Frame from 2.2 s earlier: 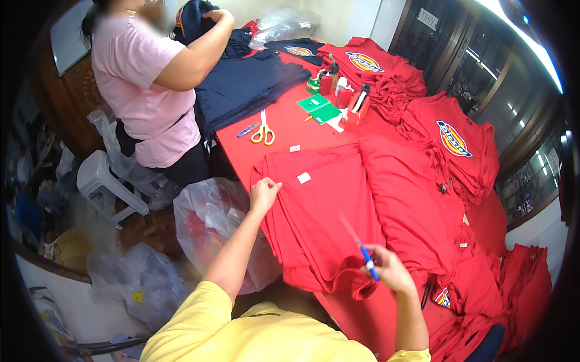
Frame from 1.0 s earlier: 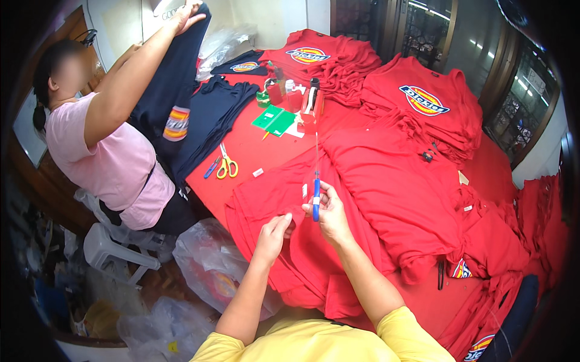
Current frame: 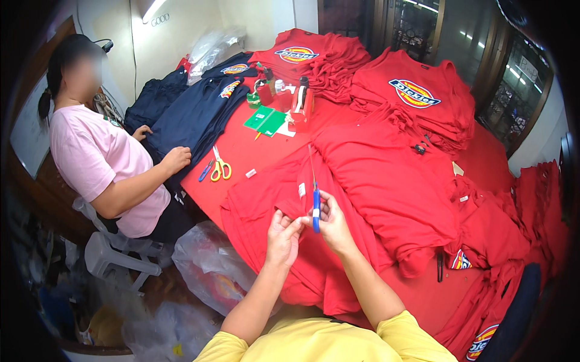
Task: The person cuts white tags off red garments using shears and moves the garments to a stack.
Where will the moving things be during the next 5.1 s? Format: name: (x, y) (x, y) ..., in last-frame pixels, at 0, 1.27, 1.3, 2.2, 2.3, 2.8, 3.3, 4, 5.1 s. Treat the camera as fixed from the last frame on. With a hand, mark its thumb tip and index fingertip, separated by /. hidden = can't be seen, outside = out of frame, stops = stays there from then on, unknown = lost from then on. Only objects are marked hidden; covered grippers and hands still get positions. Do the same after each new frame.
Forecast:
blue-handled shears: (315, 195) (317, 269) (316, 278) (377, 258) (351, 264) (373, 280) (295, 337) (479, 228) (336, 307)
red shirt with white tag: (308, 231) (304, 219) (307, 218) (394, 193) (394, 193) (394, 193) (394, 193) hidden hidden
red shirt with white tag: hidden hidden hidden (301, 224) (301, 224) (307, 242) (307, 239) (392, 175) (390, 194)
left hand: (299, 219)/(291, 204) (258, 203)/(246, 203) (243, 199)/(231, 199) (296, 292)/(286, 293) (302, 298)/(294, 300) (312, 335)/(309, 333) (296, 315)/(297, 313) (288, 296)/(276, 287) (294, 314)/(296, 314)
right hand: (304, 218)/(316, 192) (330, 276)/(333, 253) (329, 290)/(326, 270) (372, 274)/(377, 252) (352, 280)/(355, 258) (374, 300)/(375, 277) (319, 335)/(298, 330) (472, 224)/(475, 215) (331, 331)/(335, 305)

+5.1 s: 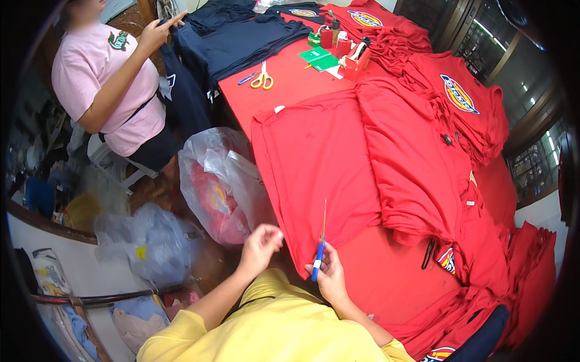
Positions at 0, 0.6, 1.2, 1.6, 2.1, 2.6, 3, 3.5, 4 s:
blue-handled shears: (322, 244) (342, 247) (315, 222) (307, 204) (303, 200) (304, 188) (303, 181) (303, 172) (302, 167)
red shirt with white tag: (319, 176) (321, 179) (323, 171) (322, 169) (324, 169) (326, 167) stops
left hand: (278, 235)/(280, 237) (279, 199)/(280, 202) (287, 176)/(287, 175) (289, 176)/(291, 169) (291, 176)/(292, 163) (296, 180)/(296, 158) (290, 163)/(293, 146) (289, 153)/(292, 140) (287, 147)/(290, 135)
right hand: (306, 268)/(321, 243) (338, 268)/(345, 247) (313, 243)/(326, 222) (308, 228)/(319, 205) (308, 221)/(314, 200) (310, 208)/(314, 189) (308, 203)/(313, 183) (308, 192)/(312, 173) (306, 186)/(310, 170)

